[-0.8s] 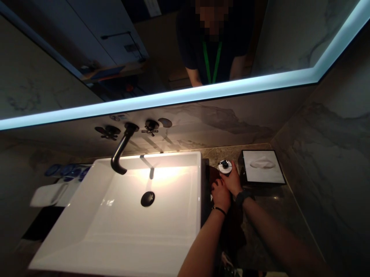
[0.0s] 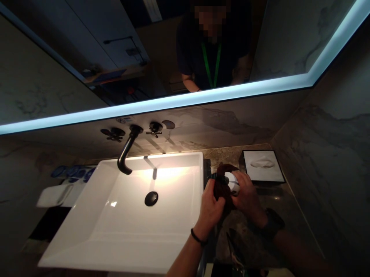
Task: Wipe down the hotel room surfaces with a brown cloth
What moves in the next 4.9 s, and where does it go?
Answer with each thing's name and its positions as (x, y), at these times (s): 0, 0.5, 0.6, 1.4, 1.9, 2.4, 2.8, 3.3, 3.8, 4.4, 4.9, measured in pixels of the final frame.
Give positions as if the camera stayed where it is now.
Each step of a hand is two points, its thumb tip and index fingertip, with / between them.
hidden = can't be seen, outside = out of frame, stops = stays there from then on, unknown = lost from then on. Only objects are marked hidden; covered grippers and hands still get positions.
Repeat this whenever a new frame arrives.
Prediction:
brown cloth: (223, 189) (235, 197) (231, 196) (225, 198) (226, 164) (229, 167) (251, 220) (221, 178) (223, 194) outside outside
white pump soap bottle: (232, 183) (235, 188) (236, 189) (241, 196) (265, 216) (285, 230) (291, 237) (267, 225) (227, 168) (228, 162) (227, 163)
left hand: (219, 199)/(220, 180) (231, 215)/(231, 185) (228, 212)/(229, 183) (214, 212)/(221, 193) (230, 155)/(230, 149) (237, 176)/(235, 166) (265, 246)/(262, 226) (228, 182)/(223, 172) (232, 206)/(226, 193) outside unknown
right hand: (228, 190)/(230, 175) (240, 192)/(234, 184) (239, 195)/(233, 184) (234, 209)/(233, 190) (259, 226)/(262, 209) (279, 242)/(279, 222) (287, 251)/(284, 225) (263, 236)/(265, 214) (220, 174)/(227, 161) (220, 168)/(227, 157) (223, 193)/(232, 177)

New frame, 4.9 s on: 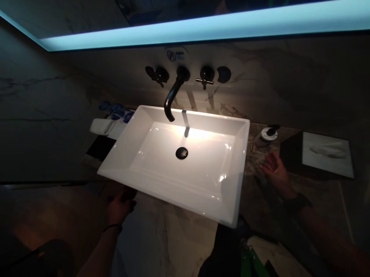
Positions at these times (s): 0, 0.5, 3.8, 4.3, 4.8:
brown cloth: (205, 218) (181, 206) hidden (225, 200) (222, 201)
black hair dryer bag: hidden outside hidden (266, 229) (249, 196)
right hand: (260, 164)/(272, 152) outside/(310, 267) unknown

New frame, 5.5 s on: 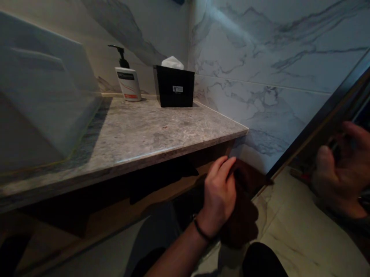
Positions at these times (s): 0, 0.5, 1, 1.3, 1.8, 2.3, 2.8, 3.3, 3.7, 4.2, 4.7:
brown cloth: (243, 202) (235, 177) (290, 129) outside (288, 125) (289, 126) (281, 144) (281, 143) (276, 145) (282, 142) (280, 149)
left hand: (229, 172)/(236, 160) (238, 177)/(233, 164) (285, 143)/(298, 120) (352, 31)/outside (289, 127)/(301, 111) (290, 124)/(297, 105) (291, 148)/(290, 128) (287, 131)/(291, 114) (285, 121)/(289, 106) (309, 118)/(313, 108) (314, 109)/(320, 101)
right hand: (317, 153)/(342, 129) (291, 143)/(320, 122) (292, 146)/(314, 129) (290, 145)/(312, 127) (289, 146)/(313, 128) (282, 149)/(306, 134) (288, 149)/(305, 134) (283, 150)/(307, 134) (278, 150)/(308, 134) (278, 150)/(300, 135) (279, 148)/(299, 132)

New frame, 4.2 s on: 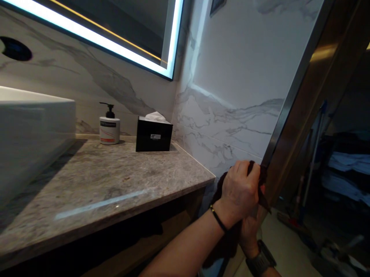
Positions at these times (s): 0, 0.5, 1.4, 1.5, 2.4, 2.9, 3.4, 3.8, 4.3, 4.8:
brown cloth: (240, 200) (238, 209) (237, 211) (242, 207) (237, 206) (243, 185) (223, 191) (243, 176) (257, 158) (233, 165)
left hand: (257, 178)/(259, 168) (257, 171)/(261, 164) (254, 174)/(258, 166) (252, 182)/(256, 176) (247, 165)/(251, 159) (243, 159)/(247, 155) (227, 148)/(229, 145) (239, 166)/(242, 159) (266, 109)/(268, 106) (230, 161)/(229, 153)
right hand: (241, 207)/(258, 189) (241, 204)/(257, 188) (244, 204)/(258, 189) (247, 204)/(260, 188) (240, 207)/(257, 192) (240, 206)/(260, 191) (241, 206)/(261, 191) (241, 206)/(259, 191) (240, 205)/(260, 190) (248, 210)/(262, 192)

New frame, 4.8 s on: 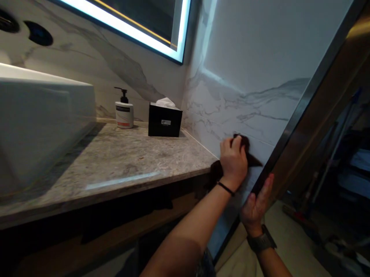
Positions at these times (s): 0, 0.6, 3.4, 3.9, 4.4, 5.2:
brown cloth: (242, 152) (215, 244) hidden hidden outside hidden
left hand: (238, 147)/(239, 140) (208, 225)/(209, 223) unknown

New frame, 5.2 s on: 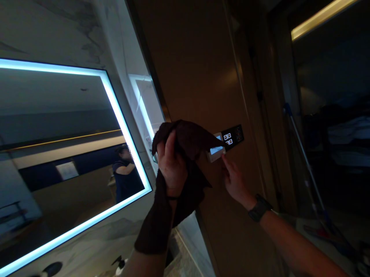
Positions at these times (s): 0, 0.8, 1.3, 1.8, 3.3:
brown cloth: (182, 165) (184, 167) (183, 197) (181, 205) (190, 219)
left hand: (176, 147)/(175, 130) (176, 150)/(176, 134) (182, 174)/(191, 159) (204, 171)/(206, 165) (211, 185)/(209, 184)
right hand: (225, 172)/(223, 155) (225, 173)/(223, 156) (227, 174)/(223, 156) (228, 195)/(220, 173) (263, 243)/(255, 225)

